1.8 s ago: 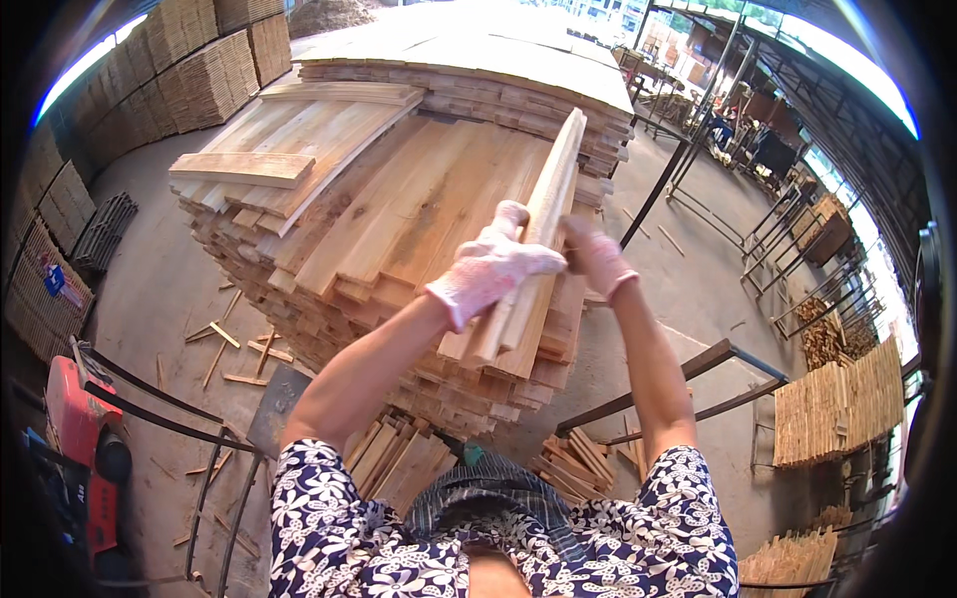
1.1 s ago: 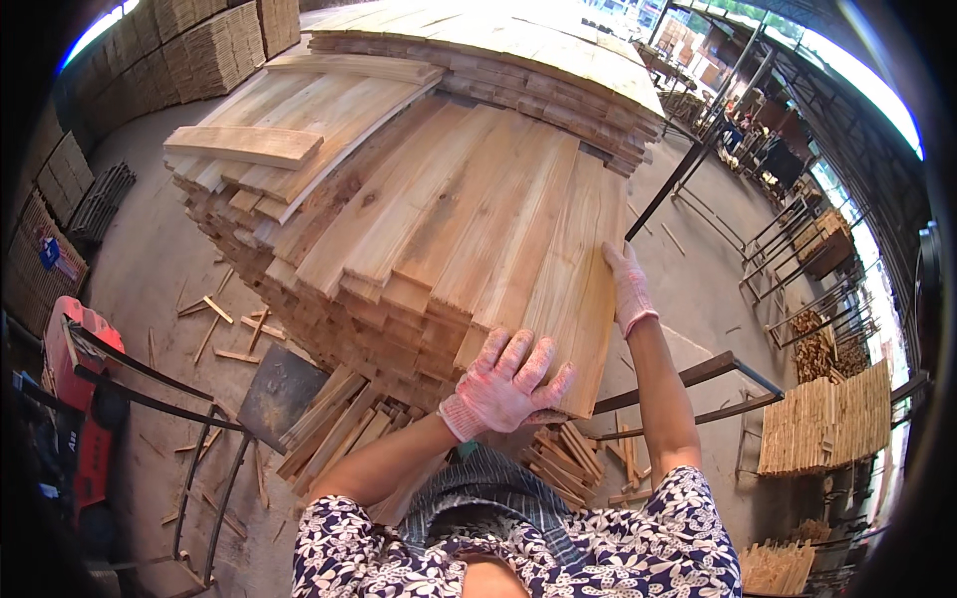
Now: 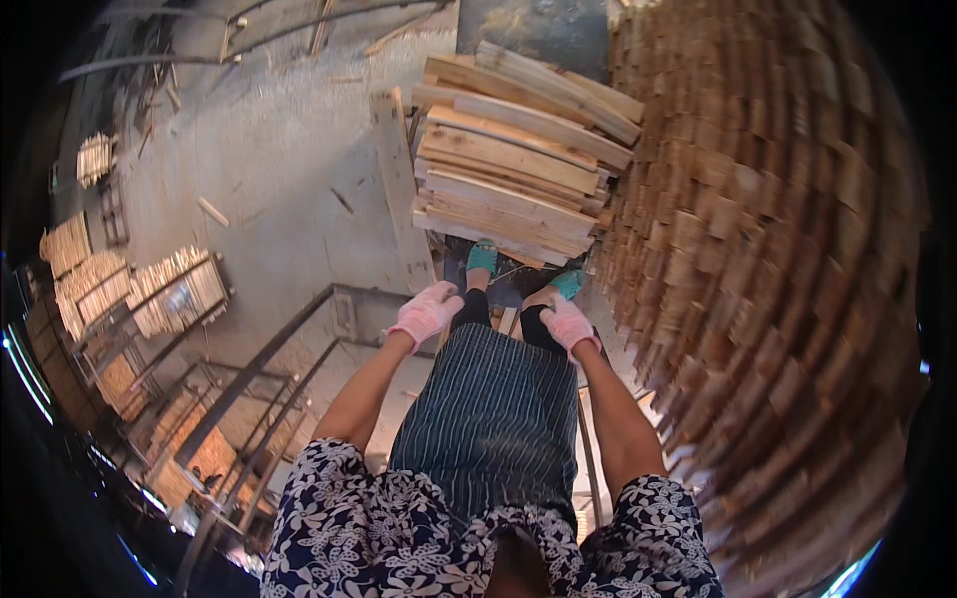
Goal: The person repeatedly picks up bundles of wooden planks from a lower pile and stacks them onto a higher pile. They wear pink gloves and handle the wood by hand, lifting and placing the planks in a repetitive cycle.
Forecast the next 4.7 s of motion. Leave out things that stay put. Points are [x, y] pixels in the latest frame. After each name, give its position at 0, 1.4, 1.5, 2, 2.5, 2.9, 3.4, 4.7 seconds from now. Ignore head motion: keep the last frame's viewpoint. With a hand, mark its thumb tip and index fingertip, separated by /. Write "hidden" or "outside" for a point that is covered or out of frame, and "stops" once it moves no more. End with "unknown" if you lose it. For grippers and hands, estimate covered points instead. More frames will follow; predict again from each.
bunch of narrow wooden planks: hidden [444, 275] [446, 272] [489, 242] [510, 181] [767, 133] [796, 418] [812, 459]
narrow wooden spacer planks: hidden [504, 180] [515, 210] [507, 243] [533, 242] hidden [844, 526] hidden
left hand: [459, 300]/[449, 291] [446, 285]/[426, 263] [446, 272]/[436, 264] [507, 212]/[494, 213] [525, 203]/[504, 146] [814, 163]/[768, 158] [821, 434]/[814, 388] [829, 464]/[851, 418]
right hand: [542, 310]/[546, 299] [537, 227]/[539, 225] [529, 261]/[530, 247] [501, 248]/[492, 259] [484, 342]/[531, 275] outside/[758, 564] [759, 575]/[796, 568] [864, 494]/[888, 478]

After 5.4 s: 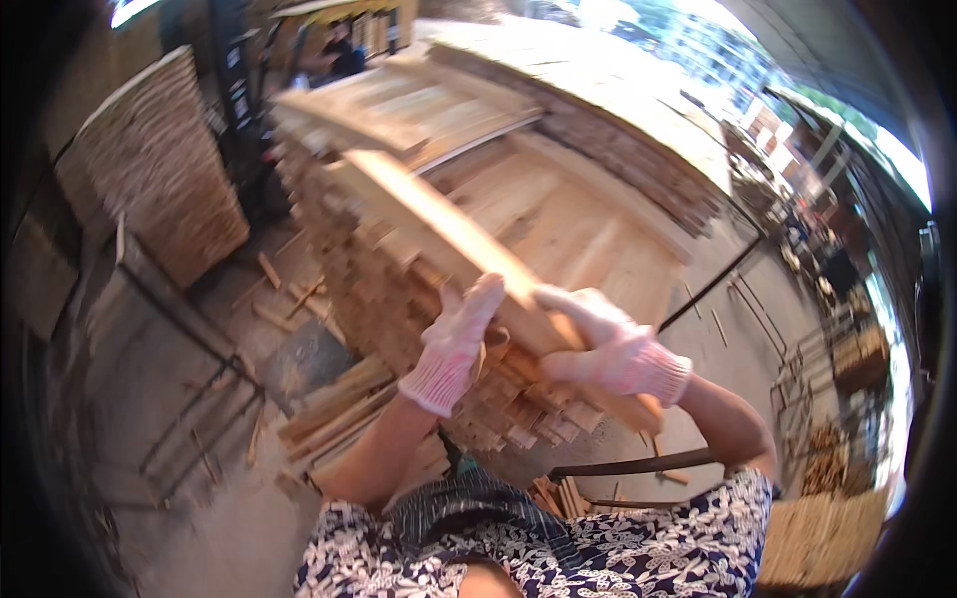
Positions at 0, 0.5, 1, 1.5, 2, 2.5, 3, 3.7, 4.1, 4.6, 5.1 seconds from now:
bunch of narrow wooden planks: [501, 277] [506, 268] hidden hidden hidden hidden hidden hidden hidden hidden [535, 226]
large bundle of wooden planks: [371, 469] [371, 469] [371, 469] [371, 469] [406, 486] [416, 487] [412, 485] [429, 484] [425, 489] [399, 482] [269, 394]
left hand: [483, 294]/[480, 281] [427, 373]/[434, 371] [408, 516]/[400, 518] [349, 500]/[335, 513] [355, 505]/[346, 515] [377, 524]/[354, 522] [367, 487]/[363, 500] [389, 503]/[385, 509] [402, 475]/[406, 493] [366, 499]/[381, 516] [249, 469]/[268, 453]
right hand: [551, 368]/[540, 301] [592, 324]/[575, 278] [422, 452]/[417, 430] [461, 500]/[461, 506] [453, 497]/[446, 501] [461, 485]/[447, 493] [437, 490]/[427, 497] [458, 494]/[449, 502] [457, 500]/[448, 509] [437, 499]/[426, 511] [315, 425]/[313, 384]

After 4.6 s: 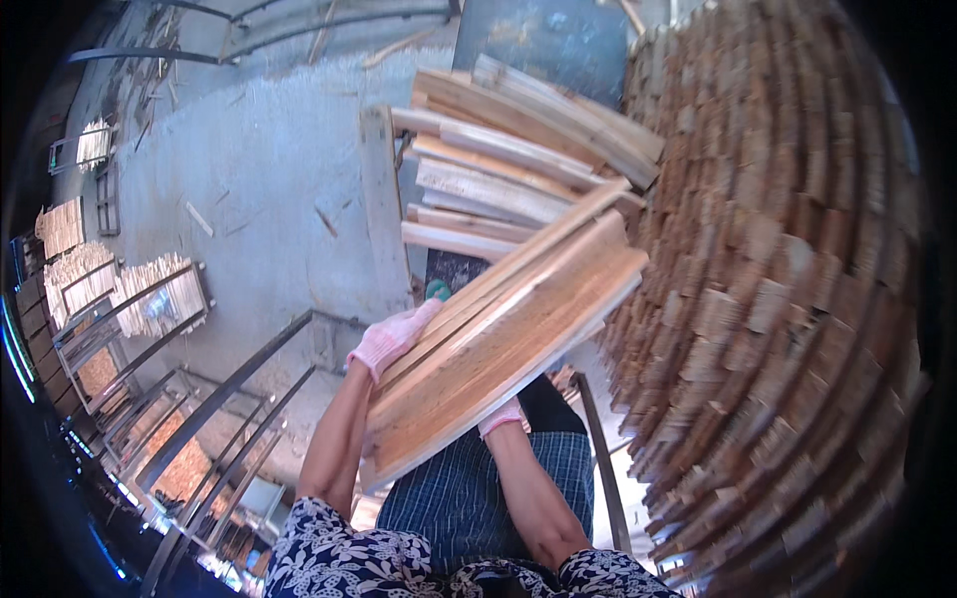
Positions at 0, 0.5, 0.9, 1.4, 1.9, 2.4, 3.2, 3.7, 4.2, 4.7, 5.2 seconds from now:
large bundle of wooden planks: [501, 332] hidden hidden [850, 547] [858, 527] [829, 544] [804, 518] [830, 548] [830, 537] [846, 504] hidden
left hand: [439, 302]/[430, 315] [227, 273]/[334, 197] unknown
right hand: [503, 356]/[478, 345] [587, 559]/[688, 266] unknown

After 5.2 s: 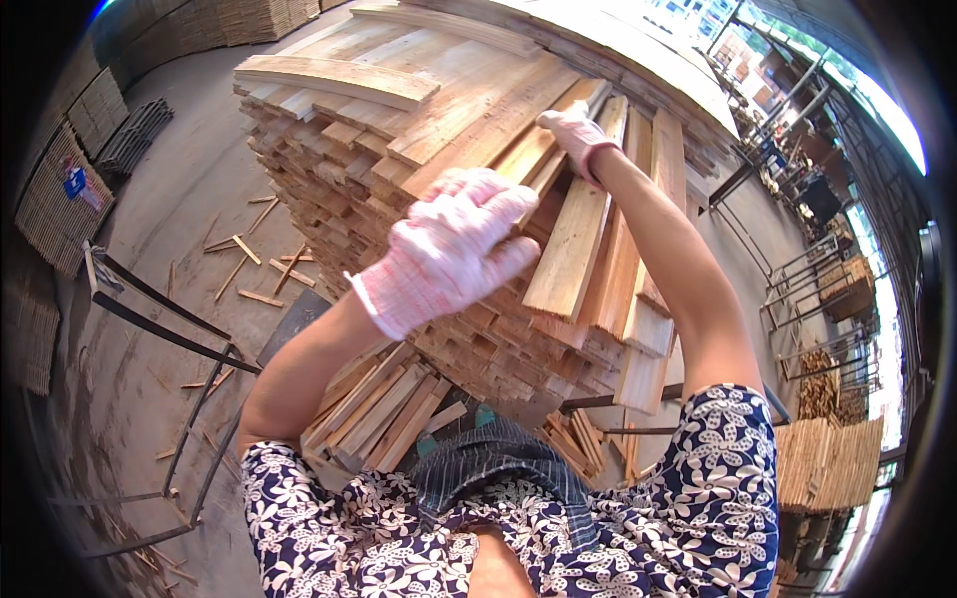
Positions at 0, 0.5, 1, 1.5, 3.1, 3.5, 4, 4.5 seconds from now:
large bundle of wooden planks: [568, 217] [597, 198] [599, 203] [610, 218] [558, 190] [594, 209] [559, 191] [572, 191]
left hand: [523, 249]/[529, 199] [614, 263]/[621, 220] [628, 199]/[584, 136] [587, 169]/[573, 130] [585, 121]/[566, 102] [694, 201]/[673, 180] [560, 363]/[573, 307] [606, 306]/[612, 273]
right hand: [557, 141]/[557, 128] [642, 171]/[678, 166] [668, 171]/[691, 160] [693, 192]/[707, 179] [612, 193]/[604, 180] [651, 225]/[661, 210] [630, 214]/[629, 200] [677, 182]/[681, 165]

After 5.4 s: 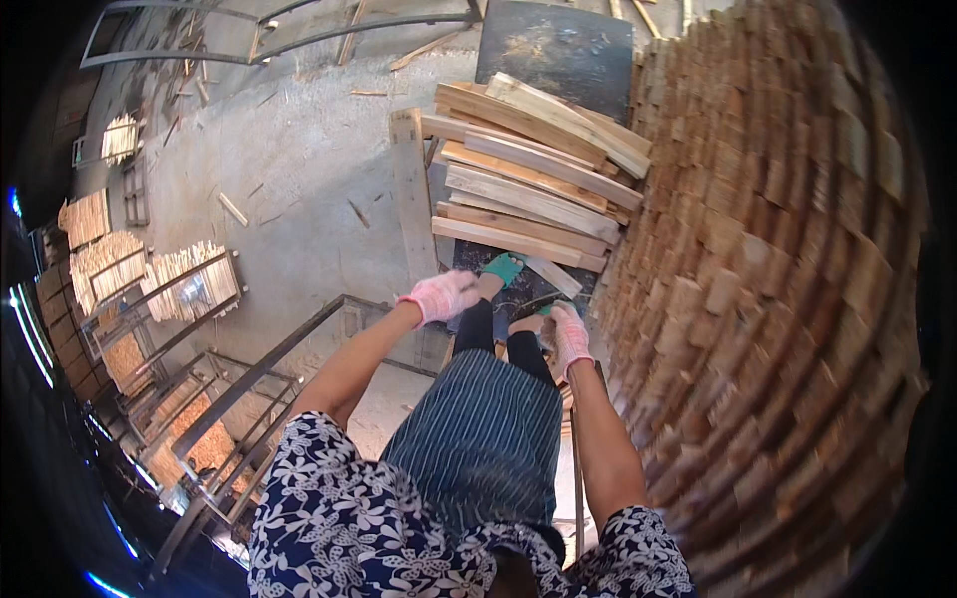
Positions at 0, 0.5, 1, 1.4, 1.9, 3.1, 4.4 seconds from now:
bundle of mixed wooden planks: [526, 214] [526, 214] [526, 212] [526, 241] [532, 244] [489, 238] hidden
left hand: [477, 289]/[473, 276] [439, 144]/[423, 161] [452, 165]/[432, 172] [447, 215]/[439, 212] [533, 231]/[515, 227] [442, 249]/[446, 235] unknown
right hand: [554, 310]/[552, 301] [519, 239]/[511, 243] [547, 234]/[558, 239] [555, 273]/[540, 268] [541, 265]/[523, 251] [504, 283]/[501, 261] unknown

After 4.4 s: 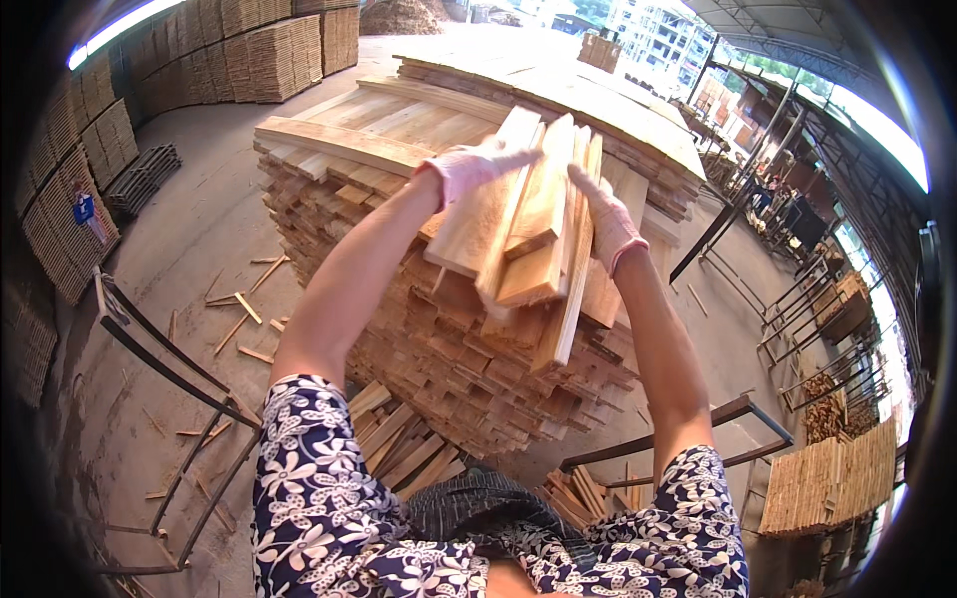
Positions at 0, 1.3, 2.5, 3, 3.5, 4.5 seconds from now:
bundle of mixed wooden planks: [531, 224] [559, 262] [551, 257] [554, 245] [538, 245] [502, 249]
left hand: [544, 169]/[518, 155] [518, 197]/[484, 177] [516, 197]/[486, 177] [567, 219]/[529, 174] [524, 176]/[507, 144] [517, 225]/[497, 196]
right hand: [589, 175]/[589, 177] [685, 264]/[681, 264] [647, 263]/[639, 253] [638, 256]/[656, 237] [669, 255]/[684, 248] [535, 191]/[552, 182]

